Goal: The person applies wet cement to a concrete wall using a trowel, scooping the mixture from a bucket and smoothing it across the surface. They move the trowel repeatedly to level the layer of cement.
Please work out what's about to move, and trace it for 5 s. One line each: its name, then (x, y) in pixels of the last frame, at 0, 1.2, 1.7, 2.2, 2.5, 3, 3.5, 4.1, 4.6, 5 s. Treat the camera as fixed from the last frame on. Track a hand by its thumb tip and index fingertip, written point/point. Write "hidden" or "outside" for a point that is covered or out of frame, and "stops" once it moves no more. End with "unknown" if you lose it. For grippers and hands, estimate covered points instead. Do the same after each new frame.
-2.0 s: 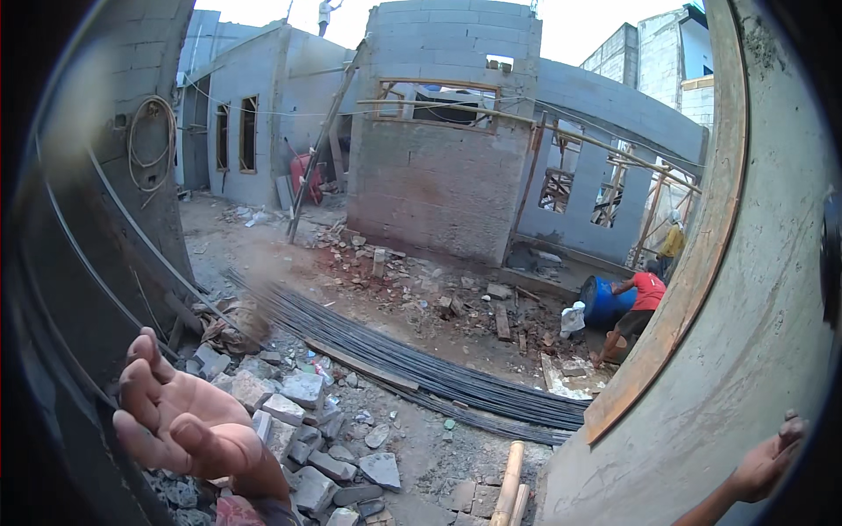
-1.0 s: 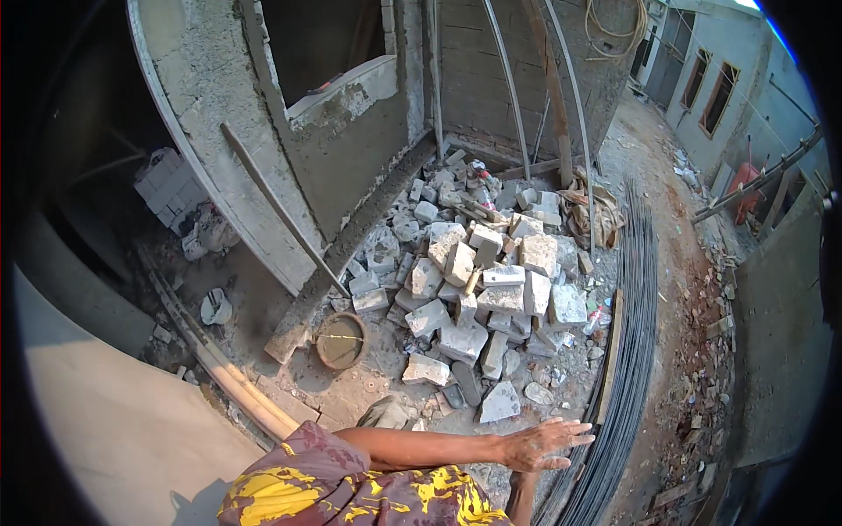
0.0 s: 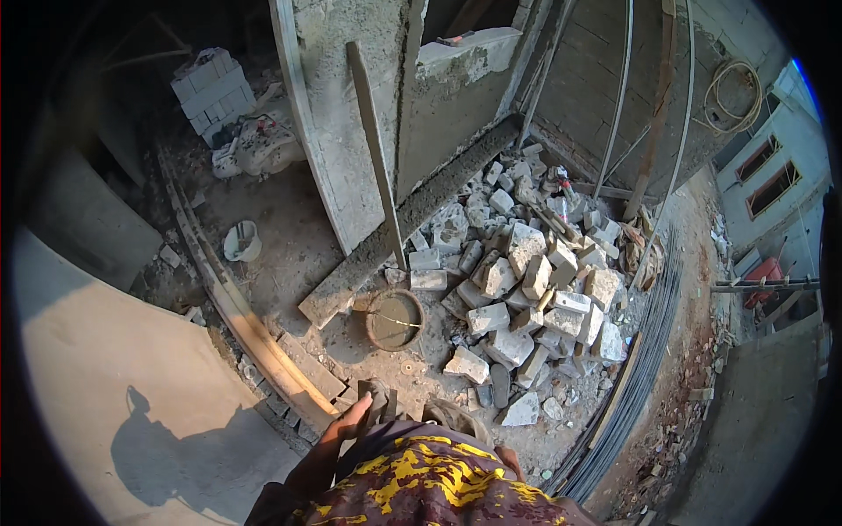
long wooden straightedge board: (378, 158) (363, 151) (440, 98) (156, 208) (140, 323) (185, 351) (214, 325) stops
round cement bucket with handle: (393, 320) (393, 320) (393, 320) (393, 320) (393, 320) (393, 320) (393, 320) (393, 320) (393, 318) (423, 279)
wooden-handled steel trowel: (558, 281) (558, 281) (558, 281) (558, 281) (558, 281) (558, 281) (558, 281) (558, 281) (557, 281) (562, 325)
left hand: (365, 394)/(373, 396) outside (327, 84)/(297, 49) (149, 183)/(133, 188) (127, 292)/(124, 305) (149, 346)/(151, 376) (328, 290)/(330, 293) (364, 315)/(356, 324) (378, 322)/(381, 322) (403, 271)/(404, 270)
right hand: (502, 445)/(497, 444) (368, 145)/(375, 143) (383, 117)/(396, 117) (258, 177)/(266, 174) (322, 213)/(329, 219) (400, 275)/(412, 279) (413, 290)/(420, 298) (550, 322)/(551, 328) (546, 303)/(547, 312) (544, 358)/(546, 366)

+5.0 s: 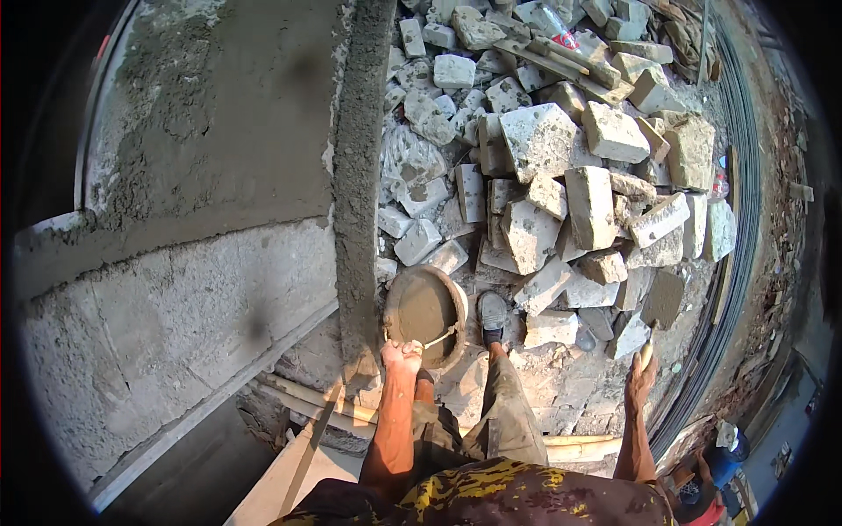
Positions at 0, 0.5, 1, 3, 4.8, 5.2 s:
round cement bucket with handle: (425, 316) (423, 194) (426, 188) (433, 191) stops
wooden-handled steel trowel: (659, 316) (613, 448) (509, 365) (421, 211) (428, 209) (418, 223)
left hand: (393, 339)/(391, 346) (388, 217)/(390, 224) (436, 174)/(444, 177) unknown
right hand: (639, 356)/(645, 354) (591, 457)/(585, 458) (506, 410)/(511, 413) (434, 241)/(438, 241) (428, 231)/(436, 229) (425, 247)/(430, 250)

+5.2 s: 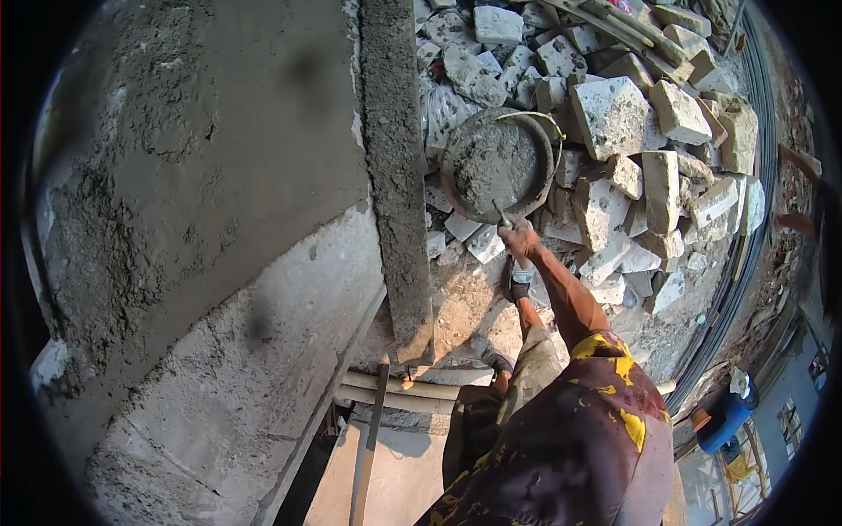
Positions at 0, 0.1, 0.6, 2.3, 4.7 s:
wooden-handled steel trowel: (500, 210) (501, 202) (802, 153) (503, 195) hidden
right hand: (499, 230)/(503, 233) (499, 224)/(502, 228) (691, 140)/(687, 145) (504, 221)/(504, 218) (648, 14)/(650, 20)

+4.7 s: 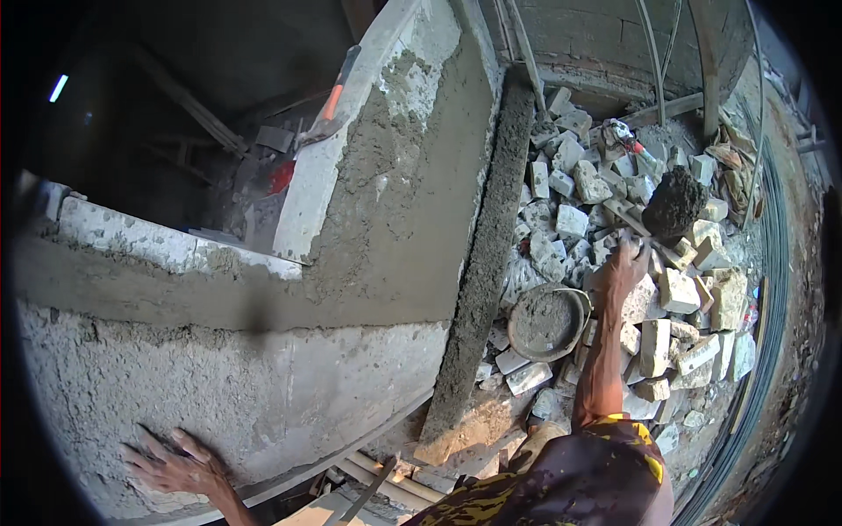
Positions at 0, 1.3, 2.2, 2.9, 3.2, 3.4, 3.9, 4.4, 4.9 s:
wooden-handled steel trowel: (666, 214) (540, 347) (429, 215) (551, 333) (532, 345) (542, 339) (610, 294) (415, 325) (369, 285)
right hand: (623, 242)/(627, 243) (536, 360)/(539, 356) (433, 268)/(442, 266) (539, 351)/(542, 353) (530, 353)/(530, 362) (540, 358)/(544, 364) (562, 311)/(575, 313) (408, 362)/(410, 366) (365, 307)/(362, 329)

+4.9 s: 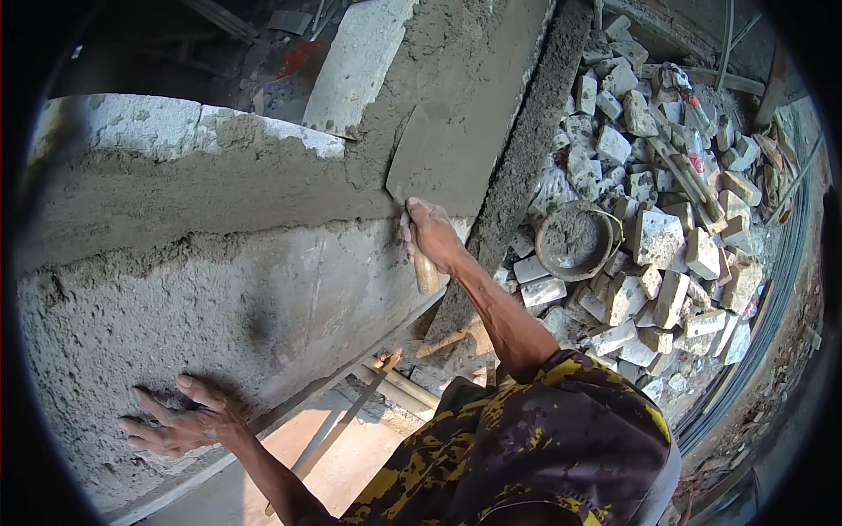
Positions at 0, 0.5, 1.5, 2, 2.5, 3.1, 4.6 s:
wooden-handled steel trowel: (420, 171) (422, 225) (384, 282) (587, 241) (563, 259) (700, 198) (366, 193)
right hand: (412, 198)/(405, 224) (431, 258)/(425, 279) (423, 313)/(432, 312) (581, 264)/(584, 266) (561, 278)/(562, 282) (646, 197)/(652, 199) (376, 236)/(385, 256)

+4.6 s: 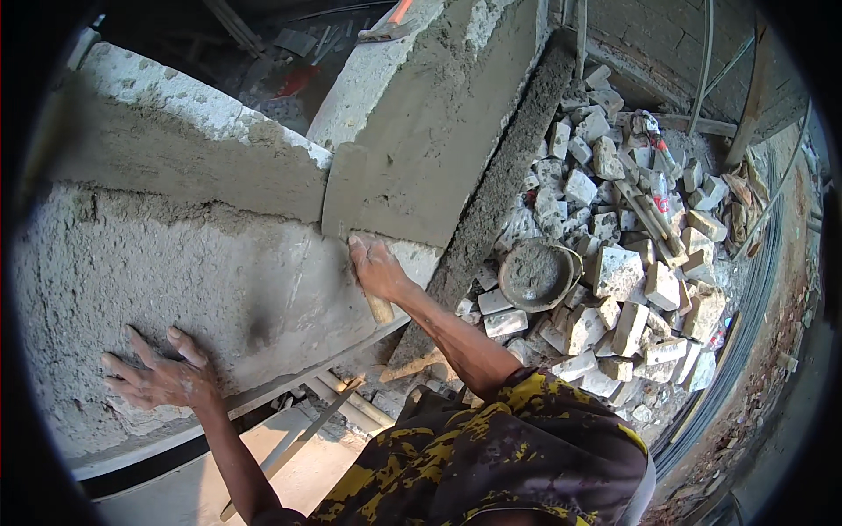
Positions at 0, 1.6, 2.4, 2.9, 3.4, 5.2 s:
wooden-handled steel trowel: (349, 206) (426, 179) (558, 274) (533, 281) (530, 281) (524, 288)
right hand: (353, 244)/(359, 263) (424, 197)/(417, 210) (554, 294)/(555, 299) (526, 302)/(529, 297) (526, 302)/(525, 297) (521, 310)/(527, 307)

